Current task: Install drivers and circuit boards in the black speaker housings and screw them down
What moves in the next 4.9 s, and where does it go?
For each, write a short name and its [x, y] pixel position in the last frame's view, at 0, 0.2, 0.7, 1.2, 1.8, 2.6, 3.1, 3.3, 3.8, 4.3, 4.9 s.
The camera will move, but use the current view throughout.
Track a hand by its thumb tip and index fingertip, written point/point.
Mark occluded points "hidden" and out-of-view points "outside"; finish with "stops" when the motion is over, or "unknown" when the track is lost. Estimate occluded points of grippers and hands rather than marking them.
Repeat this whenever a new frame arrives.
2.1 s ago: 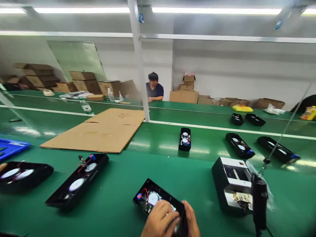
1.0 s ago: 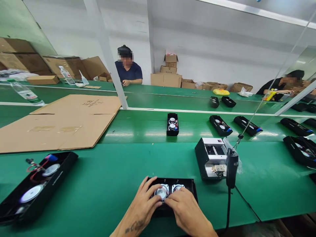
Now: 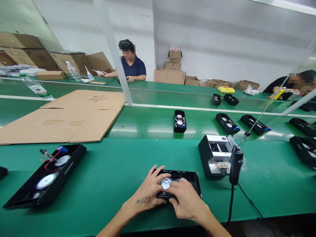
small green circuit board: hidden hidden hidden [175, 187] [175, 180] [175, 182] [175, 183] [176, 184] stops
left hand: [163, 203]/[167, 193] [167, 201]/[163, 188] [163, 183]/[166, 185] [167, 179]/[170, 175] [170, 181]/[173, 176] [172, 184]/[167, 181] [171, 185]/[166, 186] [171, 185]/[166, 184] [170, 186]/[167, 186] [170, 185]/[169, 189] [171, 186]/[168, 192]
right hand: [172, 201]/[162, 193] [171, 187]/[163, 186] [170, 198]/[165, 195] [177, 180]/[171, 177] [174, 182]/[172, 176] [174, 182]/[169, 177] [174, 184]/[169, 180] [174, 184]/[168, 178] [173, 186]/[168, 179] stops

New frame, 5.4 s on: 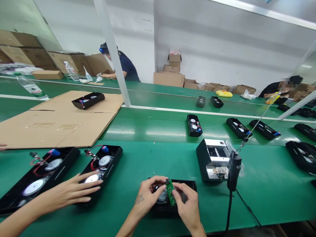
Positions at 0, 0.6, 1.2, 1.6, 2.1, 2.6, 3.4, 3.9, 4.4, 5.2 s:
small green circuit board: [171, 193] [171, 194] [171, 195] [170, 195] [169, 190] [167, 191] [165, 200] [163, 206] hidden hidden
left hand: [166, 186]/[166, 184] [166, 186]/[167, 185] [165, 187]/[166, 188] [165, 186]/[166, 187] [167, 191]/[163, 184] [166, 190]/[158, 185] [150, 210]/[159, 200] [153, 206]/[159, 204] [152, 210]/[161, 206] [159, 206]/[164, 204]
right hand: [174, 190]/[170, 187] [173, 191]/[170, 188] [173, 193]/[169, 190] [172, 194]/[169, 190] [174, 190]/[170, 190] [174, 190]/[170, 193] [173, 204]/[167, 208] [173, 205]/[163, 208] [172, 212]/[164, 210] [173, 211]/[164, 209]

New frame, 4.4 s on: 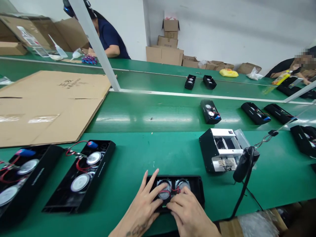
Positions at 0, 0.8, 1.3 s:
black speaker housing with two drivers: [176, 194] [176, 190] [175, 182]
left hand: [153, 206]/[163, 203] [160, 202]/[166, 201] [164, 197]/[161, 187]
right hand: [175, 210]/[166, 210] [176, 208]/[166, 208] [174, 192]/[164, 182]

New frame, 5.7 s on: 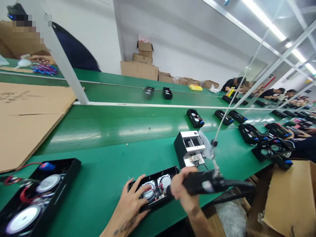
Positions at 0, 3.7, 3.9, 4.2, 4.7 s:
black speaker housing with two drivers: [156, 190] [151, 125] stops
black speaker housing with two drivers: [37, 201] [37, 201] [37, 201] [20, 220] [93, 207]
black hanging electric screwdriver: [197, 184] [202, 156] stops
left hand: [153, 209]/[150, 203] [121, 149]/[127, 145] [62, 199]/[74, 187] outside unknown

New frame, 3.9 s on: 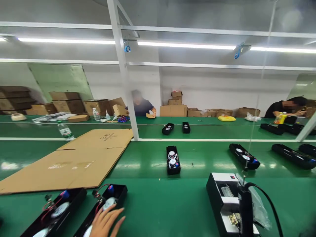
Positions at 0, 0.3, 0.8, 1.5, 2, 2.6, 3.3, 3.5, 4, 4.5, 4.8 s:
black speaker housing with two drivers: [105, 211] [102, 224] [136, 235] outside outside outside outside outside outside outside outside
left hand: [117, 220]/[125, 211] outside unknown

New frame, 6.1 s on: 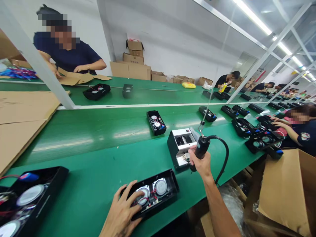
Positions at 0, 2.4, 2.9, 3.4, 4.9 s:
black hanging electric screwdriver: [199, 153] hidden [184, 184] [219, 145] [171, 188]
left hand: [138, 210]/[139, 210] [152, 205]/[153, 197] [151, 211]/[145, 207] [150, 208]/[144, 204] [151, 209]/[148, 205]

